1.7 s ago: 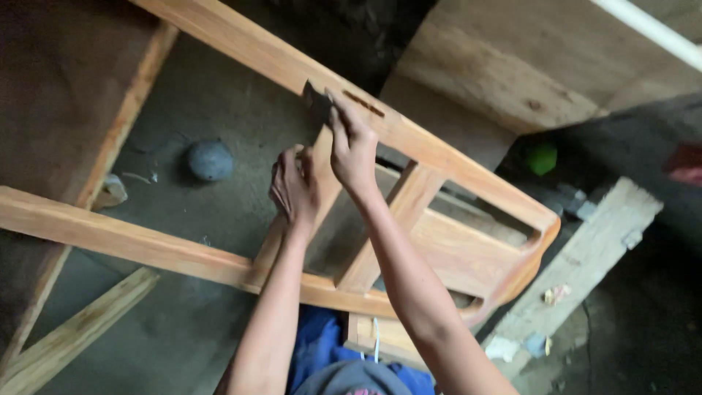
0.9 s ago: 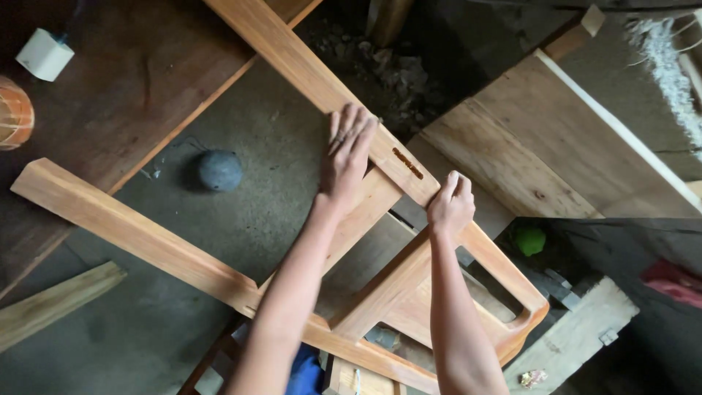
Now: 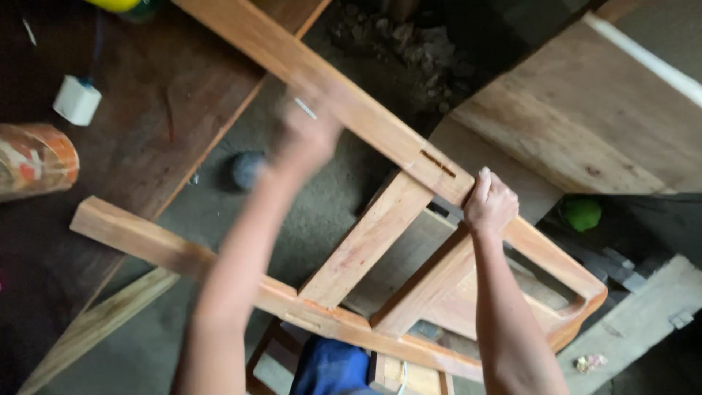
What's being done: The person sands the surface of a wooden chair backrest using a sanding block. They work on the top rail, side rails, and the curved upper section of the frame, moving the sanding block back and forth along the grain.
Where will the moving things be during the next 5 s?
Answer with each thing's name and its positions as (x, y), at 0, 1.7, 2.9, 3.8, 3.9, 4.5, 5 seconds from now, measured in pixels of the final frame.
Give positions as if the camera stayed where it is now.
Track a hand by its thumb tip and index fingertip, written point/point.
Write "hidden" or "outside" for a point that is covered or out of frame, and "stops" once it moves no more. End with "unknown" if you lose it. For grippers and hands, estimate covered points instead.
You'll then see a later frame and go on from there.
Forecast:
folded piece of sandpaper: hidden (365, 82) outside hidden hidden hidden (240, 18)
left hand: (322, 107)/(330, 81) (354, 81)/(354, 88) (242, 5)/outside (355, 97)/(376, 85) (401, 137)/(427, 127) (247, 22)/outside (248, 48)/(250, 9)

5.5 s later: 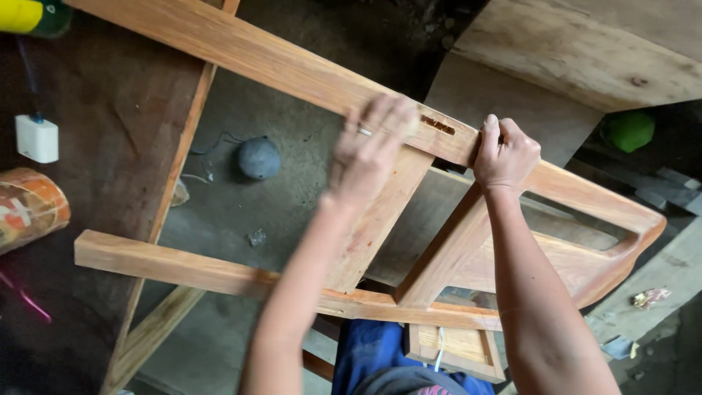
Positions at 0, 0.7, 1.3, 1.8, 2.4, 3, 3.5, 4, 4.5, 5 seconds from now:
wooden chair backrest frame: (376, 219) (374, 211) (380, 215) (374, 216) (373, 215) (378, 213) (364, 227) (375, 221) (373, 228) (367, 231)
folded piece of sandpaper: (408, 116) (348, 93) (169, 32) (146, 28) (173, 45) (200, 62) (278, 101) hidden hidden hidden
left hand: (378, 125)/(401, 103) (347, 110)/(338, 82) (180, 56)/(141, 30) (161, 40)/(135, 19) (121, 33)/(130, 25) (215, 69)/(217, 56) (297, 114)/(296, 98) (251, 65)/(240, 52) (348, 111)/(319, 94) (390, 130)/(382, 106)

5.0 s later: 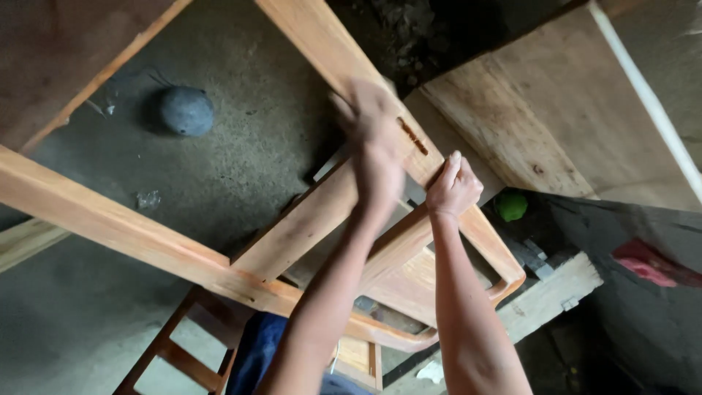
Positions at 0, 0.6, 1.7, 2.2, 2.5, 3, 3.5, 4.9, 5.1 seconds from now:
wooden chair backrest frame: (309, 219) (325, 208) (330, 205) (337, 206) stops
folded piece of sandpaper: hidden (336, 62) (344, 105) (376, 135) (381, 134) (383, 120) (355, 126) (360, 117) (377, 136)
left hand: (380, 124)/(383, 98) (324, 82)/(341, 43) (351, 97)/(351, 103) (393, 130)/(376, 127) (394, 136)/(378, 128) (393, 122)/(379, 119) (361, 119)/(362, 113) (358, 108)/(366, 112) (376, 117)/(380, 125)

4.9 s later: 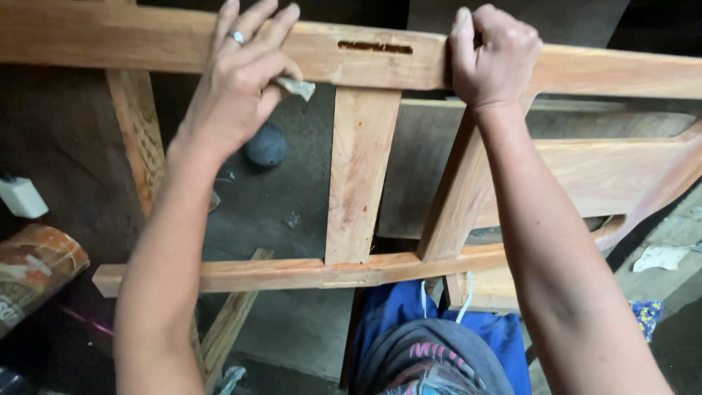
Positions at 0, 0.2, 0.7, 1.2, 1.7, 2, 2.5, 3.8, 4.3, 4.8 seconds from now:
folded piece of sandpaper: (294, 87) (325, 90) (290, 92) (320, 100) (318, 94) (263, 86) (195, 83) hidden (304, 29) (284, 27)
left hand: (288, 78)/(290, 79) (312, 71)/(314, 79) (262, 75)/(277, 82) (294, 67)/(302, 88) (302, 70)/(299, 80) (264, 74)/(265, 81) (224, 67)/(202, 76) (122, 46)/(128, 29) (296, 61)/(298, 30) (87, 43)/(34, 17)

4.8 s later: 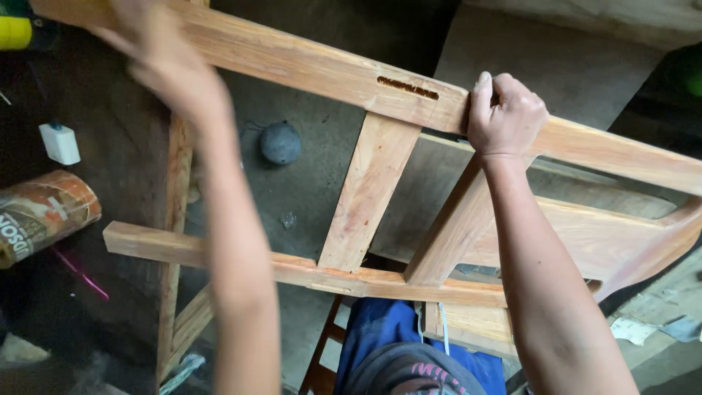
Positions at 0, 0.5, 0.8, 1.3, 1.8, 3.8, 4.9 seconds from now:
wooden chair backrest frame: (367, 193) (369, 195) (371, 198) (368, 198) (374, 198) (292, 270) (278, 267)
folded piece of sandpaper: (339, 56) (323, 50) (312, 47) (7, 7) (352, 48) hidden hidden
left hand: (168, 30)/(135, 2) (153, 39)/(151, 14) (314, 85)/(309, 55) outside (332, 68)/(348, 46) (201, 290)/(214, 260) (200, 271)/(206, 257)
right hand: (488, 77)/(495, 109) (488, 78)/(496, 110) (486, 78)/(493, 111) (491, 77)/(497, 110) (491, 79)/(497, 108) (322, 285)/(317, 280) (172, 273)/(138, 271)

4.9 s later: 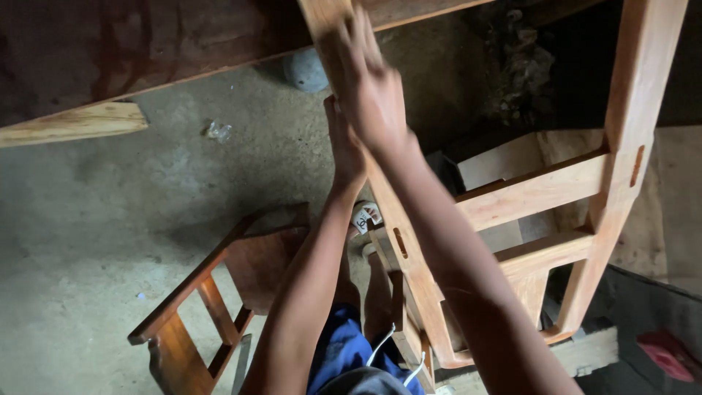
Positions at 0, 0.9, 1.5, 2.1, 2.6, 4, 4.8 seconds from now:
wooden chair backrest frame: (521, 194) (525, 198) (504, 213) (515, 199) (520, 210) (508, 200) (510, 201)
folded piece of sandpaper: hidden hidden hidden hidden (394, 150) (453, 258) (445, 251)
left hand: (339, 108)/(347, 99) (341, 106)/(349, 103) (345, 124)/(391, 126) (349, 149)/(375, 143) (391, 112)/(383, 109) (429, 166)/(389, 162) (427, 168)/(388, 162)
right hand: (340, 77)/(339, 31) outside (379, 219)/(369, 189) (367, 206)/(354, 182) (378, 187)/(378, 162) (447, 268)/(446, 256) (445, 272)/(450, 256)

